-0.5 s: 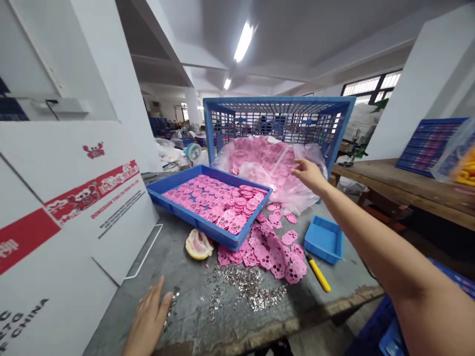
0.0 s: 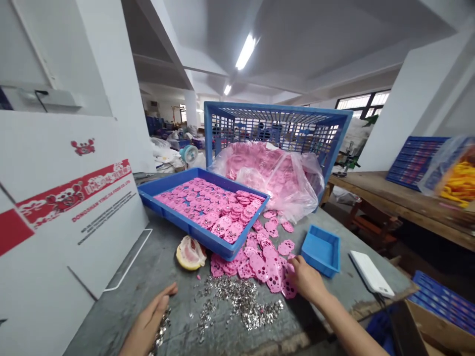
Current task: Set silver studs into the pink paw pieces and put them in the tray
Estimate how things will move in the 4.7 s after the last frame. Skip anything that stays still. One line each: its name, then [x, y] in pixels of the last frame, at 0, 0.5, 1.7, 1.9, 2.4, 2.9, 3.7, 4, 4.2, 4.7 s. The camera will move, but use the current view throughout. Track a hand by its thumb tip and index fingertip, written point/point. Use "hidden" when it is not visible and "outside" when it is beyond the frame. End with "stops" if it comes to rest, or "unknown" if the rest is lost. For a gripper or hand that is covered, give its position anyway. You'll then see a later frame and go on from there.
pink paw piece: hidden hidden [295, 284] [295, 284] [297, 285] [302, 274] [245, 328] [232, 332] [230, 329] [242, 299]
left hand: [168, 293]/[177, 286] [155, 290]/[169, 287] unknown
right hand: [292, 274]/[288, 265] [289, 281]/[288, 275] [290, 301]/[290, 272] [290, 297]/[290, 272] [288, 290]/[293, 273] [292, 285]/[299, 267] [273, 320]/[273, 296] [290, 300]/[288, 298] [287, 300]/[286, 302] [263, 298]/[269, 313]

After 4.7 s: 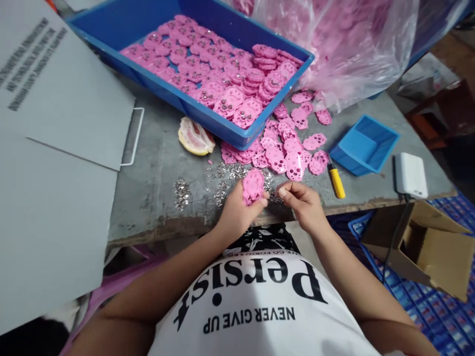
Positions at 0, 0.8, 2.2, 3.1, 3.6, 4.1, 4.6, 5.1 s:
pink paw piece: [253, 186] [234, 189] [239, 196] [247, 206] [240, 202] [245, 201] stops
silver stud: [277, 193] [260, 195] [251, 199] hidden hidden hidden hidden hidden
left hand: [266, 202]/[260, 191] [254, 196]/[244, 191] [229, 184]/[248, 184] [236, 187]/[260, 197] [254, 210]/[247, 196] [259, 210]/[253, 198] stops
right hand: [278, 189]/[281, 199] [259, 194]/[263, 193] [251, 197]/[257, 205] [246, 208]/[257, 210] [298, 181]/[303, 180] [295, 189]/[296, 191] [292, 186]/[295, 183] [291, 185]/[295, 184]

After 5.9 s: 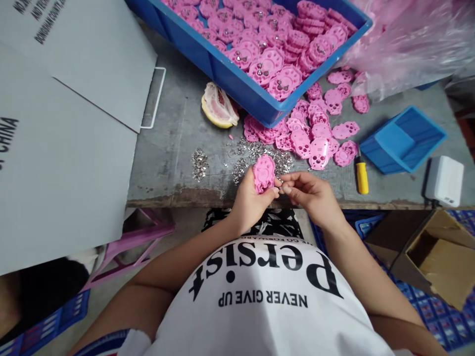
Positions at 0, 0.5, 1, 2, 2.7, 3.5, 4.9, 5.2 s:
pink paw piece: [263, 174] [254, 172] [259, 177] [265, 172] [264, 172] [265, 174] [253, 178] [256, 180]
silver stud: [281, 182] [272, 190] [274, 183] hidden hidden hidden hidden hidden
left hand: [280, 189]/[271, 175] [276, 181]/[261, 173] [262, 167]/[267, 168] [271, 174]/[270, 154] [265, 173]/[265, 150] [278, 185]/[271, 166] [275, 186]/[261, 178] [277, 188]/[265, 180]
right hand: [280, 188]/[280, 180] [271, 192]/[276, 192] [276, 182]/[279, 189] [275, 181]/[278, 189] [274, 181]/[276, 188] [286, 181]/[291, 182] [273, 186]/[272, 189] [274, 185]/[275, 190]

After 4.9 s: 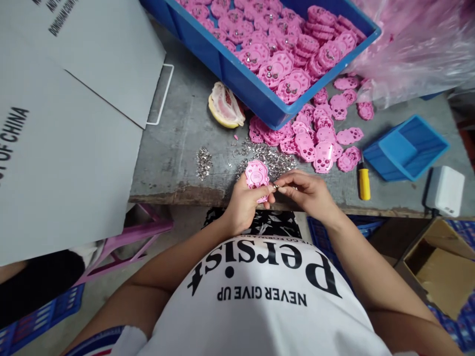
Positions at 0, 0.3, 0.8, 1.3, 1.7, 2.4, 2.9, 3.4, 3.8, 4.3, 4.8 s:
pink paw piece: [258, 179] [261, 181] [267, 177] [268, 182] [269, 183] [267, 182] [267, 184] [267, 187] [252, 177] [233, 189] [225, 190]
left hand: [280, 188]/[265, 179] [282, 190]/[270, 182] [274, 178]/[277, 173] [284, 196]/[274, 167] [284, 200]/[276, 171] [281, 198]/[275, 168] [281, 201]/[275, 171] [283, 200]/[282, 176] [256, 182]/[255, 162] [245, 194]/[240, 184] [236, 192]/[233, 184]
right hand: [277, 187]/[276, 191] [278, 187]/[278, 192] [288, 181]/[291, 186] [281, 184]/[286, 190] [279, 184]/[284, 189] [277, 185]/[279, 188] [277, 184]/[278, 190] [277, 182]/[278, 189] [285, 171]/[289, 171] [262, 160]/[261, 161] [270, 163]/[268, 166]

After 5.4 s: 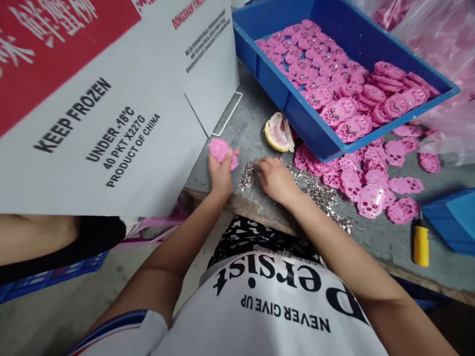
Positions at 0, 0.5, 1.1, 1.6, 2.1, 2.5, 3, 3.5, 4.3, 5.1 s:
pink paw piece: [223, 153] [257, 158] [263, 161] [246, 163] [236, 175] [227, 179] [262, 187] [271, 192] [251, 193] [236, 184]
left hand: [231, 152]/[224, 152] [264, 165]/[259, 155] [271, 167]/[267, 161] [257, 165]/[251, 161] [243, 172]/[239, 170] [238, 178]/[231, 175] [279, 197]/[271, 188] [288, 204]/[280, 191] [238, 173]/[258, 182] [225, 167]/[242, 176]
right hand: [261, 176]/[255, 171] [281, 191]/[277, 188] [296, 198]/[288, 190] [278, 201]/[275, 198] [264, 199]/[263, 201] [260, 196]/[260, 201] [282, 194]/[284, 197] [292, 199]/[288, 203] [277, 191]/[275, 194] [275, 178]/[272, 181]

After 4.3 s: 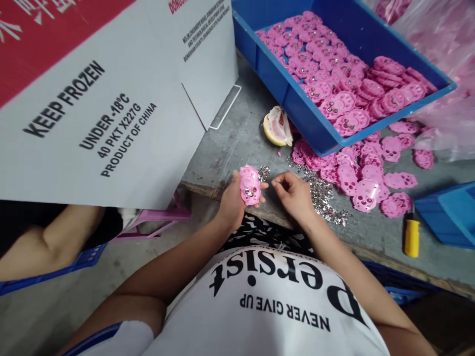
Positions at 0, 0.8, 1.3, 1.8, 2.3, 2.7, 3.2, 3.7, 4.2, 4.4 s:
pink paw piece: [249, 185] [234, 176] [236, 175] [241, 175] [255, 174] [263, 175] stops
silver stud: hidden hidden hidden hidden [275, 175] [279, 182] [282, 185] hidden hidden hidden
left hand: [236, 164]/[257, 174] [224, 159]/[241, 168] [229, 157]/[243, 167] [241, 159]/[247, 167] [269, 179]/[263, 173] [279, 186]/[271, 178] [283, 187]/[275, 181] [281, 186]/[269, 177] [280, 188]/[270, 179] [280, 188]/[271, 180]
right hand: [275, 183]/[274, 186] [273, 172]/[270, 174] [273, 172]/[270, 175] [276, 172]/[270, 172] [275, 175]/[279, 176] [280, 182]/[281, 184] [289, 185]/[282, 186] [287, 192]/[279, 185] [285, 191]/[278, 186] [285, 189]/[282, 187]

